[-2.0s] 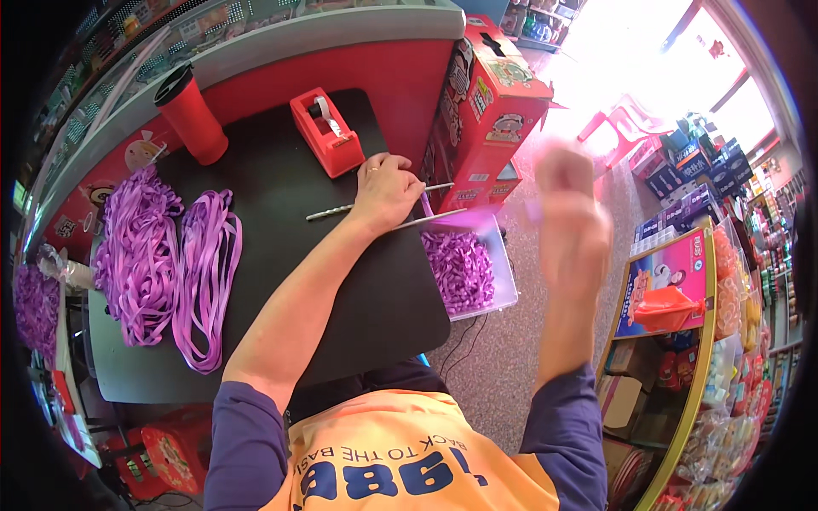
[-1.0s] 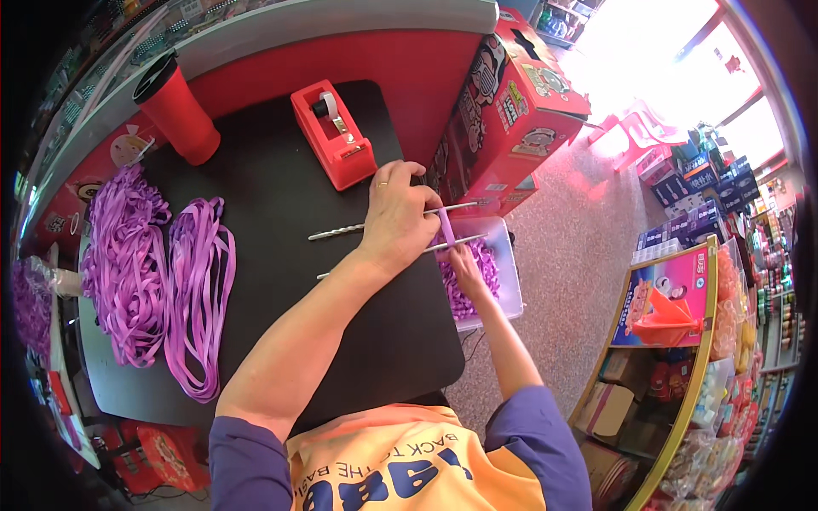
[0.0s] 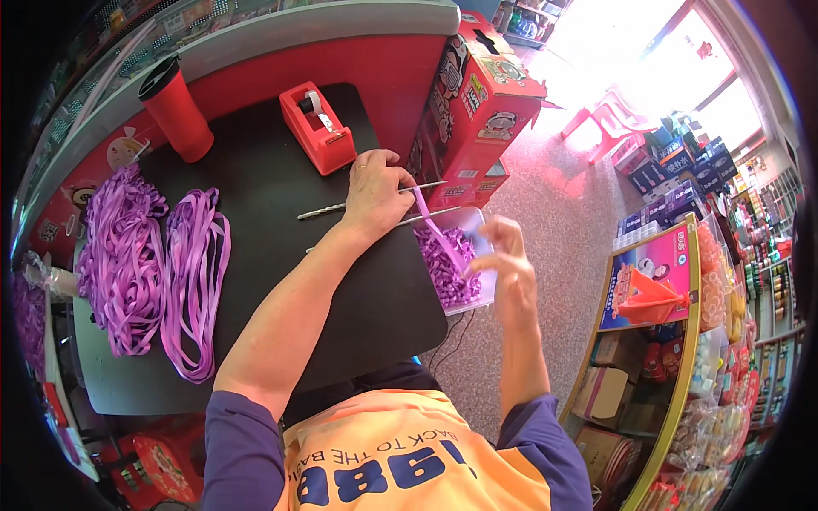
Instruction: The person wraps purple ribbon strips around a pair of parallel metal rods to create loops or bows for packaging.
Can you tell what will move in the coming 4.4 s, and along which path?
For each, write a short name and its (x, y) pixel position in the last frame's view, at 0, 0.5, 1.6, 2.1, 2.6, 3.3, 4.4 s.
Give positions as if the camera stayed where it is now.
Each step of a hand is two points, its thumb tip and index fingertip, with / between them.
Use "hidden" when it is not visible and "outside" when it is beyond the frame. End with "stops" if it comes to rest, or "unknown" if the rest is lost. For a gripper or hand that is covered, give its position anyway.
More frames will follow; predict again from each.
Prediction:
purple ribbon strip: (436, 233) (414, 183) (417, 200) (416, 197) (419, 205) (421, 203) (422, 199)
left hand: (405, 196)/(409, 187) (406, 198)/(408, 190) (402, 195)/(409, 174) (401, 195)/(409, 175) (404, 196)/(411, 186) (406, 186)/(411, 171) (413, 201)/(436, 199)
right hand: (504, 277)/(467, 265) (434, 127)/(406, 140) (415, 188)/(408, 171) (413, 175)/(406, 156) (420, 244)/(420, 225) (441, 226)/(435, 215) (456, 172)/(448, 165)

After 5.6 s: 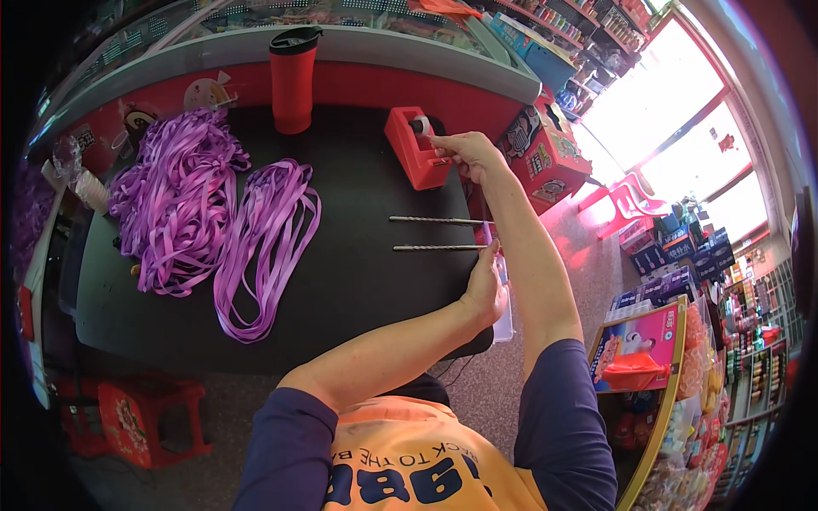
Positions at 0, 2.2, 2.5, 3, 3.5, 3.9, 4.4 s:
purple ribbon strip: (496, 238) (477, 232) (485, 234) stops
left hand: (495, 238)/(509, 237) (478, 240)/(485, 239) (505, 253)/(495, 242) (505, 259)/(492, 243) (509, 262)/(498, 245) stops
right hand: (433, 137)/(435, 146) (672, 193)/(663, 180) (555, 249)/(548, 245) (517, 269)/(512, 266) (518, 267)/(510, 265) (516, 274)/(510, 267) (527, 239)/(523, 238)

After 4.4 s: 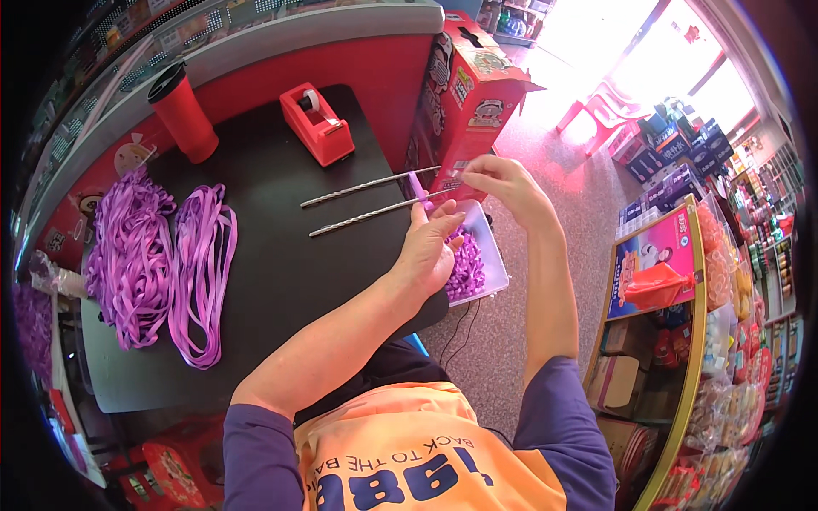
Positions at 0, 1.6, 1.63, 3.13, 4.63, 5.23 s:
left hand: (460, 214)/(436, 192) (465, 222)/(447, 197) (465, 223)/(448, 197) (453, 224)/(444, 196) (460, 233)/(440, 192) (460, 229)/(441, 193)
right hand: (467, 177)/(465, 177) (444, 168)/(443, 173) (447, 172)/(443, 178) (437, 182)/(432, 189) (422, 176)/(418, 172) (414, 193)/(416, 189)

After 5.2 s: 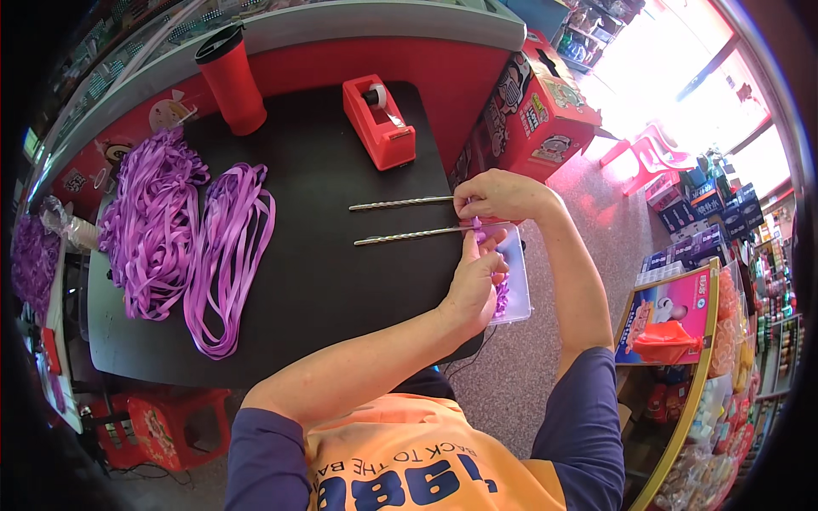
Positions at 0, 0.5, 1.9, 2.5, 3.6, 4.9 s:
purple ribbon strip: (477, 226) (476, 215) (475, 217) (516, 219) hidden hidden
left hand: (506, 265)/(493, 221) (505, 264)/(491, 221) (487, 269)/(497, 244) (447, 260)/(436, 195) (357, 403)/(361, 382) unknown
right hand: (466, 215)/(468, 211) (490, 206)/(487, 205) (493, 177)/(495, 179) (506, 204)/(505, 210) (334, 185)/(322, 169) (218, 188)/(214, 186)

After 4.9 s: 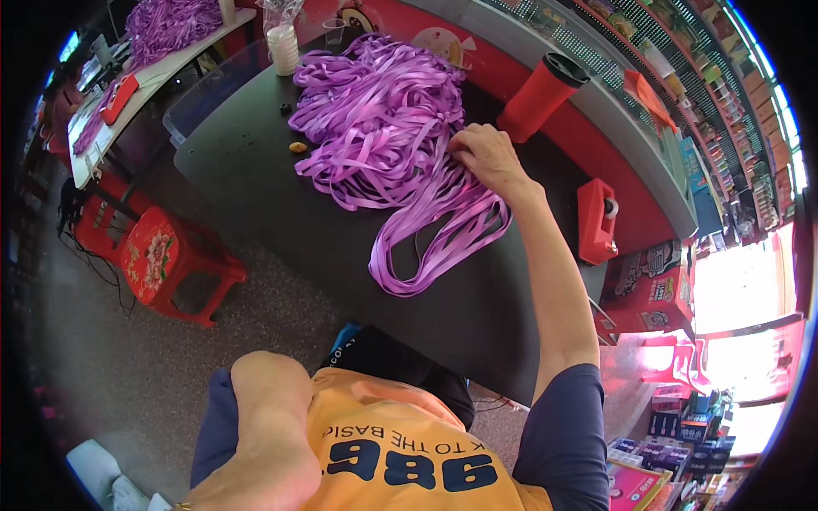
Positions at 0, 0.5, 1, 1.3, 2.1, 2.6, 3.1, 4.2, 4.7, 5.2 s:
purple ribbon strip: (454, 172) (413, 226) (549, 449) (608, 375) (589, 316) (580, 316) (567, 313) (546, 317) (545, 350) (581, 389)
right hand: (458, 152)/(454, 148) (432, 227)/(424, 212) (604, 446)/(592, 441) (623, 360)/(626, 355) (591, 318)/(592, 313) (589, 316)/(591, 307) (564, 311)/(565, 306) (505, 334)/(510, 331) (492, 405)/(495, 400) (569, 476)/(567, 461)

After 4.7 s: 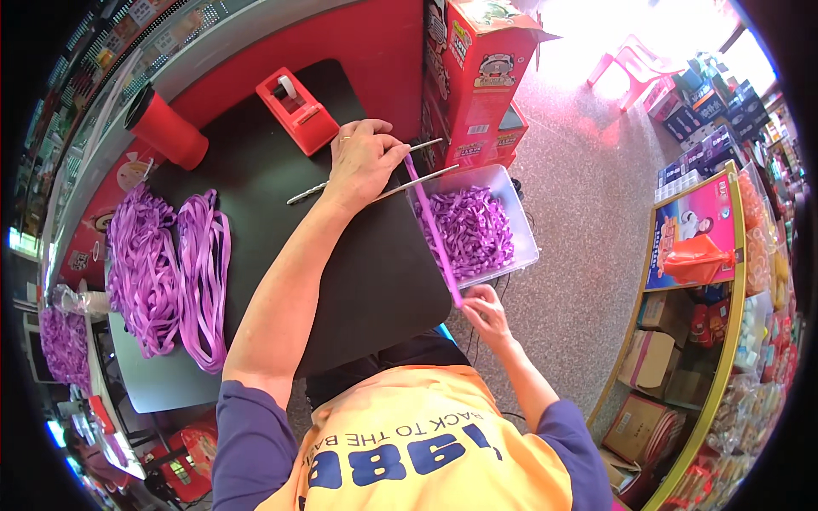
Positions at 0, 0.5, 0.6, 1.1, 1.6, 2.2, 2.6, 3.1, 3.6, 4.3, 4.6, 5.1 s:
purple ribbon strip: (432, 230) (469, 250) (476, 243) (468, 249) (497, 179) (391, 117) (427, 175) (436, 214) (434, 191) (427, 169) (419, 172) (418, 162)
left hand: (405, 150)/(398, 149) (409, 147)/(404, 151) (409, 148)/(407, 152) (411, 147)/(412, 151) (415, 149)/(412, 149) (400, 153)/(401, 155) (400, 163)/(402, 152) (401, 165)/(406, 154) (401, 164)/(404, 153) (406, 163)/(404, 156) (399, 161)/(400, 138) (442, 179)/(453, 185)
right hand: (465, 311)/(464, 304) (541, 376)/(527, 352) (570, 366)/(545, 331) (535, 410)/(534, 361) (643, 160)/(581, 159) (380, 22)/(357, 57) (404, 147)/(393, 155) (485, 275)/(463, 277) (516, 220)/(463, 216) (441, 151)/(430, 149) (457, 182)/(435, 194) (460, 148)/(438, 183)

